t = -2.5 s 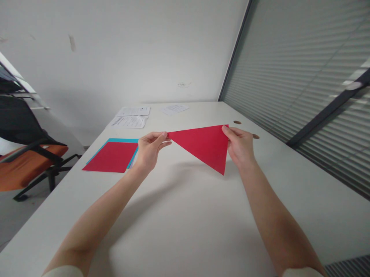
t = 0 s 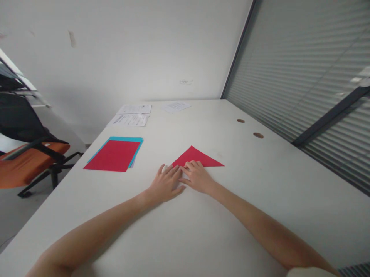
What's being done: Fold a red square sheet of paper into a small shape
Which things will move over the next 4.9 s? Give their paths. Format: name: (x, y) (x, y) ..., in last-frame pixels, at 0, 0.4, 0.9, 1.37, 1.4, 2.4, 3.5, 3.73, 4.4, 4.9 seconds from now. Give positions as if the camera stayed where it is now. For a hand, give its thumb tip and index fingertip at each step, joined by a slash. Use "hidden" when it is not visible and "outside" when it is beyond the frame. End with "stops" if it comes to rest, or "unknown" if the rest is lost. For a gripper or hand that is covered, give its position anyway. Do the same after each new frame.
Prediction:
left hand: (183, 187)/(183, 171) (183, 187)/(183, 175) (181, 183)/(176, 169) (180, 182)/(180, 172) (180, 183)/(180, 173) (180, 184)/(178, 169) stops
right hand: (178, 180)/(180, 167) (178, 179)/(179, 168) (179, 179)/(180, 167) (178, 179)/(180, 167) (178, 179)/(180, 167) (188, 178)/(190, 167) (183, 182)/(181, 166) (196, 181)/(193, 168) (199, 174)/(198, 165) (198, 177)/(195, 169)

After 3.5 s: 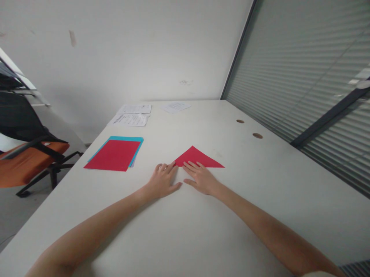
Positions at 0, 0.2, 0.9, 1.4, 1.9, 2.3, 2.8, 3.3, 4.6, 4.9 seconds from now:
folded red paper triangle: (194, 158) (194, 159) (194, 159) (194, 159) (193, 160) (182, 160) (180, 157) (175, 140) (181, 145) (183, 146)
left hand: (181, 183)/(179, 168) (180, 183)/(178, 168) (181, 184)/(179, 169) (180, 183)/(178, 168) (179, 180)/(178, 166) (169, 170)/(168, 166) (162, 163)/(166, 163) (175, 131)/(176, 136) (174, 130)/(183, 132) (184, 134)/(189, 140)
right hand: (184, 181)/(181, 166) (196, 180)/(194, 167) (200, 173)/(198, 164) (198, 176)/(195, 168) (210, 171)/(208, 167) (193, 167)/(191, 168) (194, 164)/(191, 164) (192, 148)/(188, 151) (186, 149)/(184, 149) (189, 147)/(186, 148)

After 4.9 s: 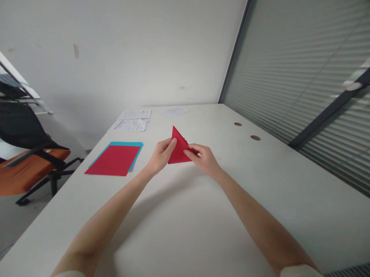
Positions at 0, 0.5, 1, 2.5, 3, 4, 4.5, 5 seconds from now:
folded red paper triangle: (179, 149) (188, 168) (197, 153) (187, 151) (188, 152) (187, 150) stops
left hand: (179, 138)/(184, 143) (189, 153)/(188, 159) (185, 151)/(182, 152) (179, 143)/(175, 144) (179, 143)/(173, 143) (180, 141)/(181, 145) stops
right hand: (184, 150)/(183, 152) (189, 144)/(191, 149) (209, 131)/(209, 139) (206, 133)/(207, 144) (207, 133)/(207, 144) (206, 133)/(206, 146) (204, 134)/(206, 144) (204, 133)/(205, 143)

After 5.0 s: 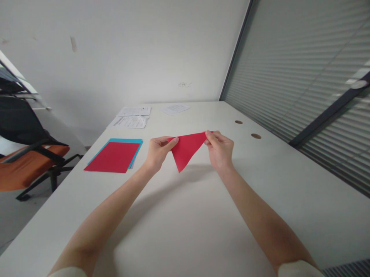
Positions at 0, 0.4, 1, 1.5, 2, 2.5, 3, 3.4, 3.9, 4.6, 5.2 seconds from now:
left hand: (180, 138)/(179, 143) (180, 138)/(179, 143) (178, 138)/(178, 142) (178, 138)/(179, 142) (174, 137)/(176, 135) (171, 136)/(174, 138) (172, 135)/(174, 139) (172, 136)/(174, 139) (170, 135)/(172, 138) (168, 134)/(170, 136) (171, 135)/(173, 138)
right hand: (206, 131)/(207, 141) (206, 131)/(207, 141) (206, 132)/(208, 139) (207, 131)/(209, 139) (213, 127)/(215, 139) (211, 129)/(213, 139) (208, 130)/(214, 142) (206, 130)/(213, 141) (204, 131)/(206, 138) stops

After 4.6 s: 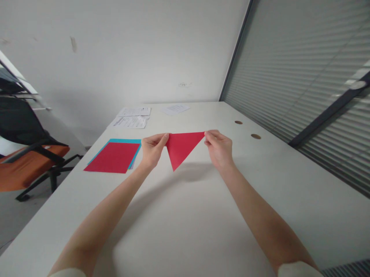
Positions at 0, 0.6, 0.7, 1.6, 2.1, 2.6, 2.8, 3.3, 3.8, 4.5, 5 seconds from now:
left hand: (168, 135)/(170, 136) (171, 135)/(173, 138) (171, 135)/(173, 138) (169, 134)/(171, 138) (171, 135)/(172, 139) (170, 137)/(170, 142) (169, 137)/(170, 142) (167, 135)/(169, 137) (167, 133)/(170, 135) (175, 139)/(173, 140) (172, 137)/(172, 139)
right hand: (205, 133)/(205, 136) (206, 132)/(207, 136) (206, 131)/(207, 136) (205, 132)/(206, 136) (205, 133)/(207, 136) (201, 135)/(201, 137) (200, 135)/(197, 138) (202, 136)/(201, 140) (202, 137)/(200, 142) (198, 138)/(198, 142) (199, 137)/(197, 141)

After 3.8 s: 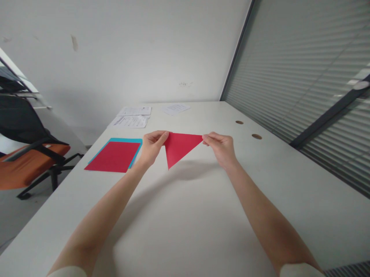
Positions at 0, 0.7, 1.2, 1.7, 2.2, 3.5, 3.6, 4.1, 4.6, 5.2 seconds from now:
folded red paper triangle: (179, 145) (180, 150) (178, 147) (178, 143) (177, 147) (180, 157) (181, 160) (177, 155) (175, 146) (176, 145)
left hand: (168, 132)/(170, 135) (176, 138)/(174, 140) (173, 136)/(173, 138) (170, 132)/(168, 132) (170, 133)/(168, 135) (179, 142)/(174, 144) (181, 145)/(177, 147) (174, 140)/(171, 141) (166, 134)/(163, 135) (167, 134)/(166, 134)
right hand: (203, 136)/(202, 141) (200, 138)/(199, 141) (200, 137)/(198, 141) (201, 137)/(199, 140) (200, 136)/(200, 141) (190, 144)/(190, 144) (188, 148)/(188, 150) (193, 148)/(194, 151) (200, 141)/(200, 142) (201, 139)/(201, 141)

